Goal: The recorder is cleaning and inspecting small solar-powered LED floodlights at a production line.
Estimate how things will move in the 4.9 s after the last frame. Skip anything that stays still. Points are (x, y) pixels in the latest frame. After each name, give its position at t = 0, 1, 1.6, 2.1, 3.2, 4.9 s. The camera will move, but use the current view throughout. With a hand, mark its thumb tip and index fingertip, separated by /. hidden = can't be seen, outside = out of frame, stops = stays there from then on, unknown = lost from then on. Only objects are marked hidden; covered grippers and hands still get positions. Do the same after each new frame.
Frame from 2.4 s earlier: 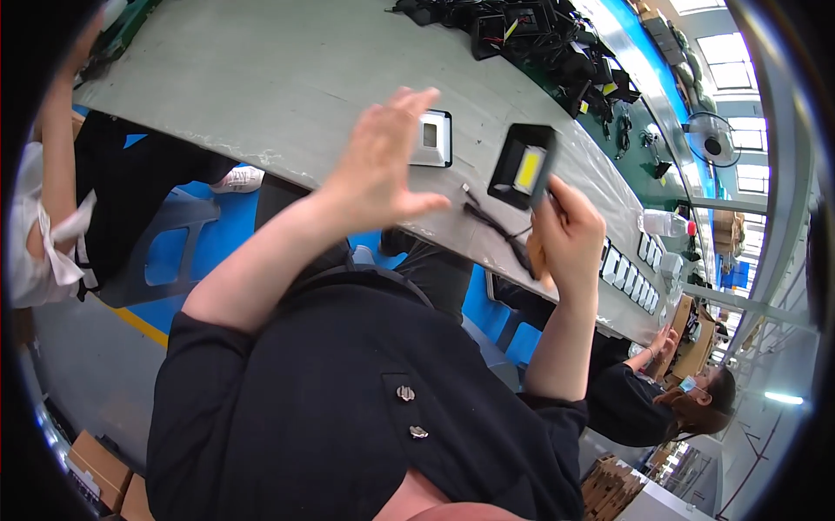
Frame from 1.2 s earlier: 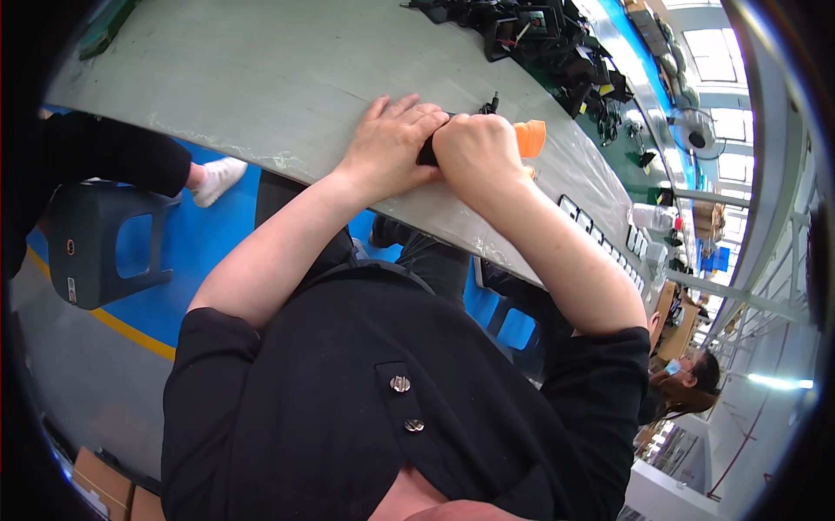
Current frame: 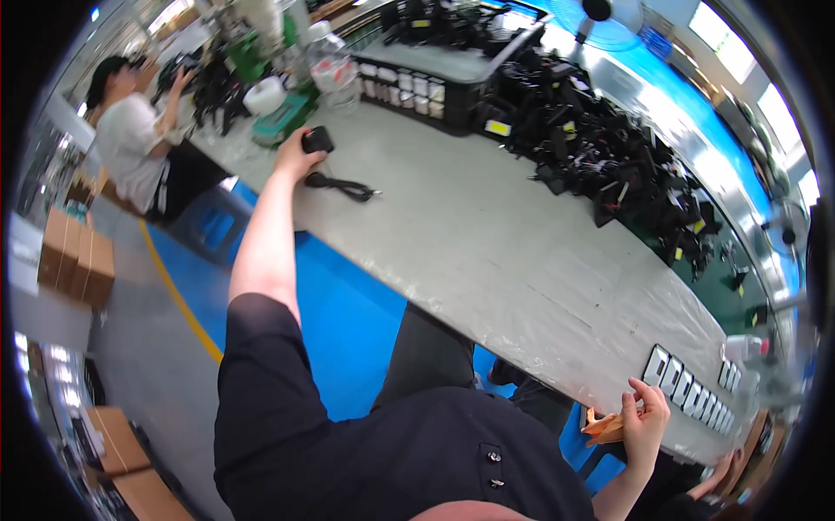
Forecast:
orange cleaning cloth: (605, 427) (490, 290) (455, 255) (460, 264) (594, 360) (519, 295)
black LED floodlight with cable: (317, 141) (422, 207) stops
row of white reflector covers: (691, 395) (691, 395) (654, 374) (642, 383) (657, 355) (660, 343)
left hand: (324, 155)/(309, 130) (477, 285)/(487, 287) (450, 260)/(463, 246) (453, 268)/(470, 249) (600, 355)/(594, 328) (536, 275)/(509, 251)
right hand: (629, 394)/(634, 383) (564, 289)/(582, 272) (715, 414)/(724, 430) (716, 412)/(725, 425) (707, 377)/(713, 391) (585, 460)/(586, 457)

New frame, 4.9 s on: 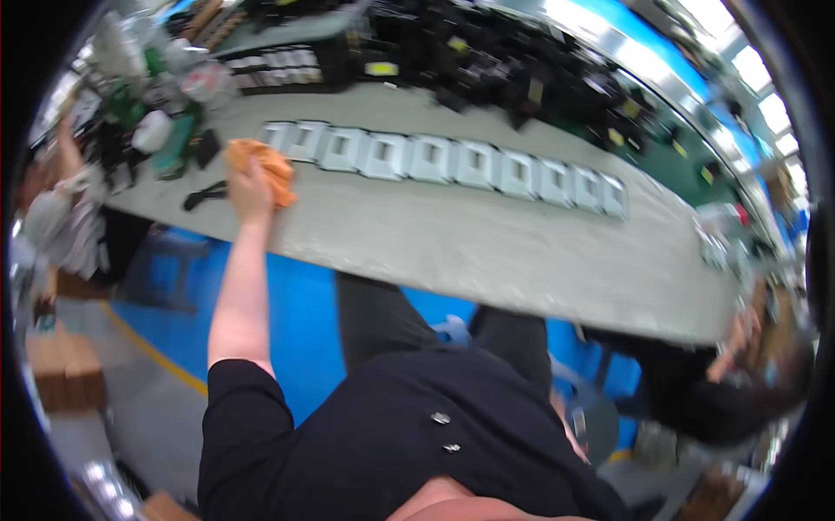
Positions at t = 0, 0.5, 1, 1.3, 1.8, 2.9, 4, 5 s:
orange cleaning cloth: (265, 169) (250, 174) (236, 165) (220, 168) (281, 41) (281, 54) (277, 54) (269, 58)
row of white reflector covers: (453, 162) (424, 160) stops
left hand: (256, 145)/(245, 141) (244, 162)/(234, 152) (244, 159)/(246, 138) (217, 176)/(220, 152) (274, 61)/(271, 41) (275, 67)/(270, 59) (271, 61)/(269, 57) (265, 65)/(270, 56)
right hand: (533, 373)/(534, 370) (496, 362)/(495, 361) (470, 379)/(468, 382) (403, 198)/(400, 172) outside (281, 24)/(285, 34) outside (408, 4)/outside

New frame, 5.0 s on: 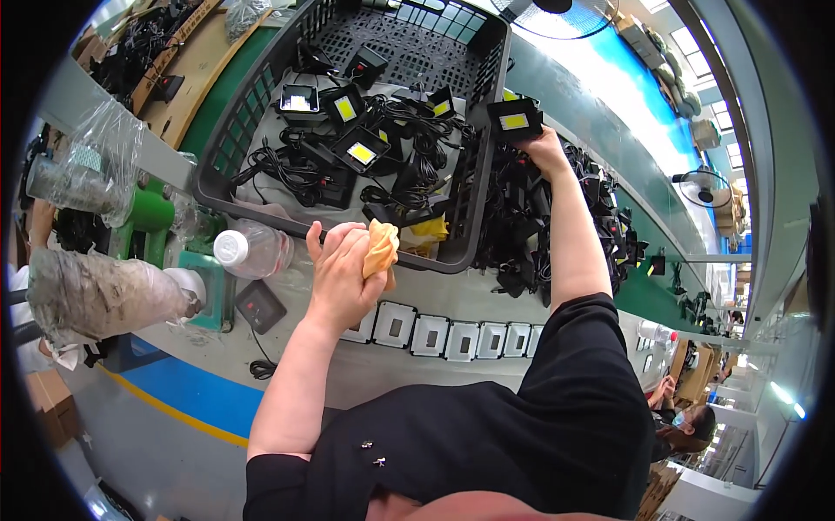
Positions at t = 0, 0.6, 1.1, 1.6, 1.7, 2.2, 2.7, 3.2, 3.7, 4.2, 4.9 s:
orange cleaning cloth: (380, 250) (376, 251) (361, 251) (380, 416) (389, 391) (373, 391) (436, 397) (447, 423) (472, 442) (493, 432) (520, 448)
black LED floodlight with cable: (514, 120) (678, 72) (716, 268) (572, 520) (581, 490) (471, 347) (452, 367) (430, 388) stops
clear plastic bottle with white cap: (253, 250) (253, 250) (253, 250) (253, 250) (253, 250) (253, 250) (253, 250) (253, 250) (220, 172) (455, 387) (512, 418)
left hand: (381, 270)/(379, 244) (379, 265)/(378, 238) (361, 252)/(365, 227) (387, 419)/(391, 401) (384, 397)/(379, 384) (377, 399)/(371, 383) (436, 406)/(436, 382) (411, 399)/(400, 361) (256, 174)/(213, 167) (416, 381)/(465, 395) (482, 422)/(522, 416)
right hand: (510, 139)/(509, 126) (649, 64)/(642, 59) (697, 279)/(676, 278) (565, 511)/(562, 495) (568, 480)/(565, 462) (486, 366)/(490, 356) (442, 404)/(463, 391) (457, 428)/(465, 408) (487, 439)/(473, 421) (510, 437)/(512, 414) (538, 446)/(534, 436)

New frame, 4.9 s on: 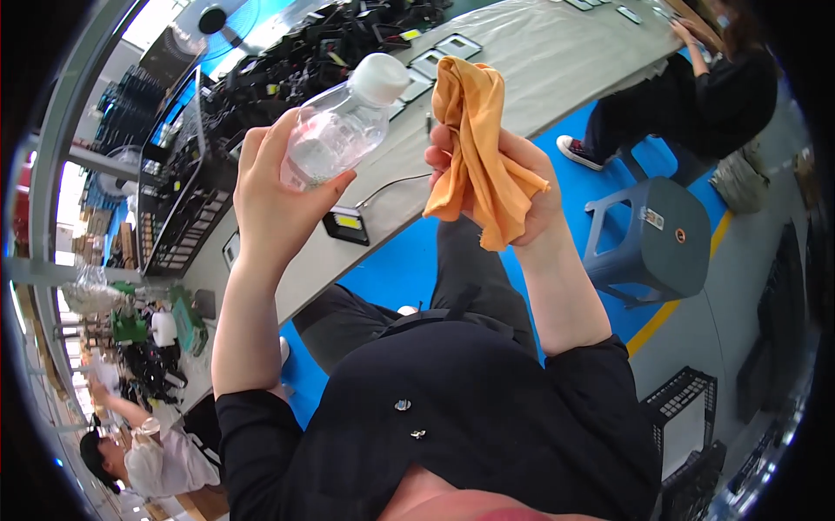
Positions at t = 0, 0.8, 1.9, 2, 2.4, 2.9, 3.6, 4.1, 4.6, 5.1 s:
orange cleaning cloth: (478, 150) (615, 190) (591, 212) (596, 209) (591, 216) (588, 230) (630, 225) (639, 203) (603, 186) (471, 187)
clear plastic bottle with white cap: (337, 128) (432, 146) (483, 190) (495, 204) (498, 170) (490, 163) (498, 121) (205, 168) (230, 160) (230, 177)
left hand: (341, 175)/(307, 110) (425, 194)/(405, 117) (461, 269)/(493, 162) (475, 271)/(504, 181) (459, 190)/(480, 133) (439, 172)/(496, 132) (495, 169)/(463, 111) (223, 164)/(201, 165) (241, 151)/(202, 162) (385, 240)/(327, 203)
right hand: (496, 118)/(445, 111) (637, 163)/(614, 155) (644, 181)/(597, 164) (647, 169)/(595, 152) (588, 209)/(578, 188) (591, 212)/(580, 185) (647, 203)/(642, 175) (647, 175)/(644, 158) (608, 153)/(602, 134) (463, 172)/(460, 149)

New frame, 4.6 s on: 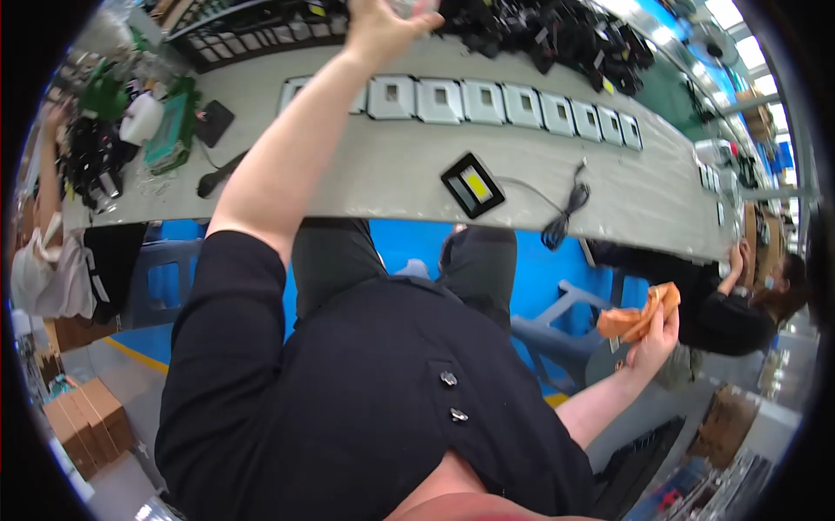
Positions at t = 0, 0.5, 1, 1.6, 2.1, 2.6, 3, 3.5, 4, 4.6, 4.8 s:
orange cleaning cloth: (639, 317) (592, 255) (558, 231) (516, 222) (471, 248) (445, 270) (534, 254) (556, 270) (555, 271) (544, 263) (538, 263)
black LED floodlight with cable: (472, 185) (484, 183) (531, 198) (492, 200) (443, 211) (401, 242) (190, 194) (265, 93) (301, 93) (309, 93) (310, 93)
left hand: (426, 15)/outside (478, 219)/(471, 149) (502, 238)/(539, 136) (469, 253)/(474, 130) (449, 280)/(395, 124) (402, 336)/(375, 133) (145, 270)/(190, 98) (263, 117)/(280, 57) (289, 117)/(309, 71) (299, 117)/(316, 72) (298, 116)/(320, 73)
right hand: (661, 304)/(665, 289) (601, 245)/(606, 223) (542, 249)/(538, 224) (513, 242)/(512, 221) (478, 278)/(461, 254) (464, 272)/(448, 258) (567, 242)/(541, 224) (589, 254)/(570, 237) (583, 255)/(567, 240) (567, 247)/(551, 233) (563, 246)/(547, 233)

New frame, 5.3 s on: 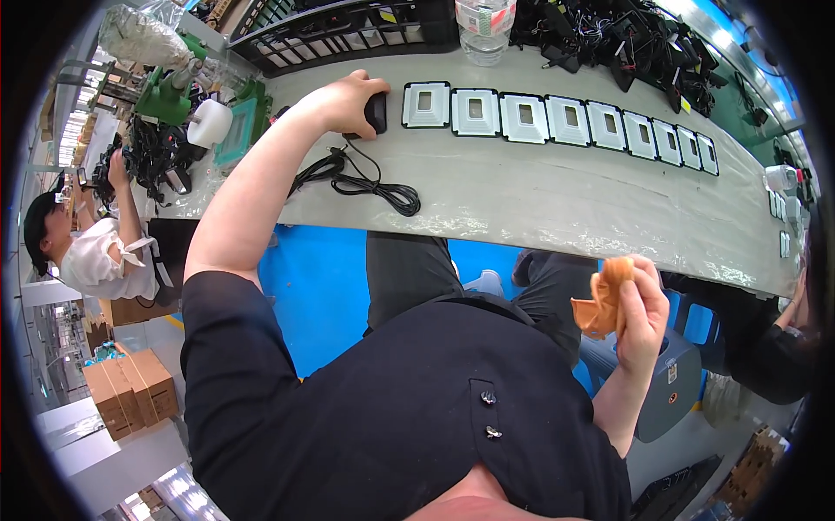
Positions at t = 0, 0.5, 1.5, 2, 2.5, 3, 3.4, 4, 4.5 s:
orange cleaning cloth: (604, 297) (530, 270) (606, 308) (611, 312) (600, 326) (590, 307) (537, 214) (520, 281) (500, 279)
black LED floodlight with cable: (374, 111) (374, 110) (330, 101) stops
black LED floodlight with cable: hidden hidden outside outside (487, 201) (487, 196) (480, 195) (486, 234) (485, 242)
left hand: (364, 133)/(385, 89) (376, 130)/(379, 83) outside outside (380, 127)/(375, 118) (490, 192)/(490, 166) (447, 158)/(480, 157) (450, 190)/(501, 204) (444, 198)/(506, 213)
right hand: (622, 281)/(610, 266) (528, 264)/(533, 251) (615, 291)/(612, 286) (622, 293)/(617, 287) (606, 315)/(606, 302) (590, 296)/(596, 280) (529, 241)/(535, 223) (519, 308)/(513, 300) (504, 312)/(496, 306)

